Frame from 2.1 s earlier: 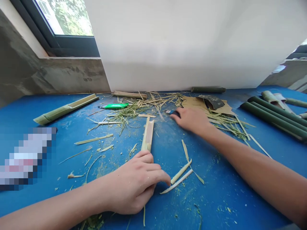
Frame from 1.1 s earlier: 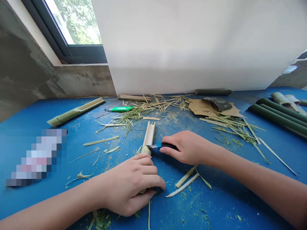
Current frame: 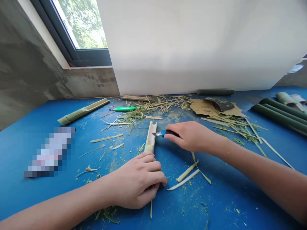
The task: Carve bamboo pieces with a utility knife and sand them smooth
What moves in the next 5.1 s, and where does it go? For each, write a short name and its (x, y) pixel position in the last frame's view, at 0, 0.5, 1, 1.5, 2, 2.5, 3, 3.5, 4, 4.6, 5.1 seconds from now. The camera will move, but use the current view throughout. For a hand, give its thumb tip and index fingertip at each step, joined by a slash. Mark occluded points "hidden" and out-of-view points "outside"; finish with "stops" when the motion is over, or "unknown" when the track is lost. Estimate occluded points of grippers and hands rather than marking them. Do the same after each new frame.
blue and black utility knife: (168, 134) (166, 141) (188, 108) (165, 134) (167, 119) (181, 118) (178, 123) (164, 137) (164, 137) (199, 104) (163, 143)
left hand: (157, 186)/(164, 190) (157, 186)/(164, 190) (155, 185)/(167, 189) (158, 186)/(167, 190) (156, 181)/(169, 186) (155, 187)/(161, 184) (153, 187)/(161, 189) (154, 187)/(161, 190) (157, 194)/(165, 196) (155, 190)/(170, 193) (163, 194)/(168, 198)
right hand: (165, 135)/(169, 135) (160, 143)/(169, 141) (181, 108)/(189, 109) (159, 135)/(168, 135) (168, 118)/(177, 119) (172, 119)/(179, 119) (169, 124)/(177, 126) (160, 140)/(167, 139) (157, 140)/(165, 138) (189, 104)/(193, 109) (155, 146)/(166, 145)

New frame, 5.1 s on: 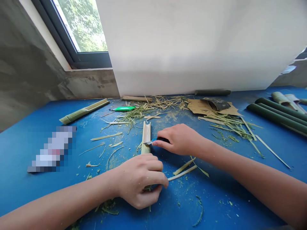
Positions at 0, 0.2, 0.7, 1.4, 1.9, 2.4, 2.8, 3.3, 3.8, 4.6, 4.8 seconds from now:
short carved bamboo piece: (146, 149) (146, 148) (147, 146) (147, 147) (149, 151) (148, 150) (146, 145) (147, 144) (150, 159) (148, 156) (146, 147)
blue and black utility knife: (160, 141) (160, 140) (163, 140) (163, 138) (189, 105) (193, 108) (202, 106) (178, 121) (165, 144) (165, 136) (178, 120)
left hand: (160, 187)/(164, 191) (158, 188)/(163, 191) (158, 189)/(162, 189) (154, 188)/(163, 193) (154, 201)/(164, 205) (155, 194)/(161, 196) (156, 183)/(162, 183) (158, 183)/(162, 184) (159, 214)/(164, 209) (157, 208)/(161, 209) (151, 175)/(151, 158)
right hand: (153, 143)/(163, 143) (152, 141)/(163, 143) (155, 142)/(164, 144) (156, 142)/(164, 140) (181, 105)/(190, 106) (186, 110)/(195, 108) (197, 112)/(202, 109) (172, 122)/(174, 124) (159, 147)/(162, 144) (163, 140)/(168, 134) (172, 123)/(176, 120)

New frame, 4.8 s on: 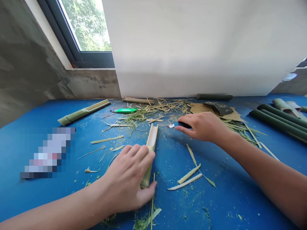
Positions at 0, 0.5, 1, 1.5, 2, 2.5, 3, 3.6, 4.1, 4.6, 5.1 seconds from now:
short carved bamboo piece: (150, 153) (135, 117) (156, 114) (150, 115) (149, 114) (142, 107) (155, 114) (155, 114) (155, 114) (149, 113) (145, 113)
blue and black utility knife: (182, 125) (185, 117) (170, 131) (161, 129) (160, 138) (163, 138) (168, 123) (170, 124) (163, 144) (164, 144) (180, 127)
left hand: (155, 184)/(155, 165) (128, 105)/(124, 96) (171, 78)/(174, 73) (158, 73)/(159, 69) (158, 70)/(155, 67) (148, 65)/(147, 68) (167, 71)/(167, 71) (165, 75)/(165, 73) (163, 79)/(164, 74) unknown
right hand: (176, 128)/(179, 125) (184, 115)/(185, 121) (171, 134)/(170, 131) (162, 132)/(161, 127) (162, 139)/(162, 136) (165, 140)/(164, 136) (169, 128)/(168, 123) (169, 126)/(167, 123) (165, 145)/(167, 144) (165, 145)/(167, 142) (187, 125)/(181, 125)

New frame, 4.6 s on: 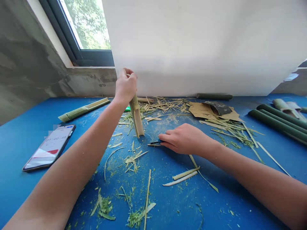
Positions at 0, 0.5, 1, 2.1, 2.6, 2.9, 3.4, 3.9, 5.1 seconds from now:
short carved bamboo piece: (147, 111) (143, 111) (142, 112) (151, 129) (154, 144) (147, 149) (147, 149) stops
blue and black utility knife: (161, 141) (178, 126) (179, 118) (177, 117) (163, 133) (163, 133) (163, 144) (160, 145) (156, 144)
right hand: (162, 143)/(164, 139) (185, 124)/(179, 124) (188, 118)/(176, 116) (178, 120)/(174, 112) (164, 137)/(159, 131) (165, 136)/(160, 131) (162, 145)/(160, 146) (161, 146)/(165, 148) (159, 145)/(160, 144)

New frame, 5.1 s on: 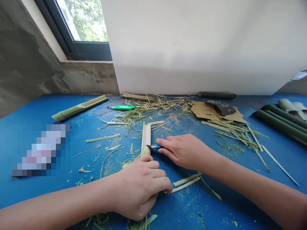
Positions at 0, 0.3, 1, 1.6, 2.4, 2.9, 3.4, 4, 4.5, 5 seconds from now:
blue and black utility knife: (156, 148) (158, 146) (164, 140) (162, 147) (158, 148) (158, 150) (159, 147) (152, 148) (152, 147) (156, 146)
left hand: (159, 195)/(168, 196) (160, 194)/(167, 196) (164, 199)/(167, 200) (167, 204)/(168, 203) (171, 202)/(169, 198) (169, 196)/(167, 195) (162, 192)/(166, 194) (164, 192)/(164, 195) (159, 192)/(162, 195) (150, 194)/(165, 199)
right hand: (159, 149)/(160, 147) (159, 150)/(161, 145) (165, 139)/(168, 144) (161, 148)/(170, 152) (161, 151)/(168, 151) (160, 151)/(167, 149) (158, 148)/(166, 151) (154, 150)/(161, 149) (151, 149)/(158, 146) (152, 148)/(161, 148)

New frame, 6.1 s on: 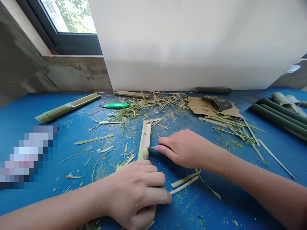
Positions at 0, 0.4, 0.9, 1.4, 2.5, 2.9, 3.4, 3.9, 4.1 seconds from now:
blue and black utility knife: (157, 148) (154, 148) (152, 146) (152, 146) (158, 122) (165, 133) (155, 143) (174, 116) (167, 129)
left hand: (155, 204)/(167, 206) (157, 205)/(171, 207) (152, 200)/(169, 209) (151, 198)/(170, 210) (147, 193)/(167, 206) (149, 195)/(166, 201) (147, 196)/(164, 202) (147, 201)/(164, 205) (146, 201)/(162, 207)
right hand: (155, 148)/(165, 152) (152, 149)/(163, 150) (152, 150)/(160, 147) (150, 149)/(157, 144) (154, 131)/(161, 125) (159, 135)/(167, 135) (149, 149)/(157, 144) (171, 116)/(177, 117) (161, 134)/(158, 122)

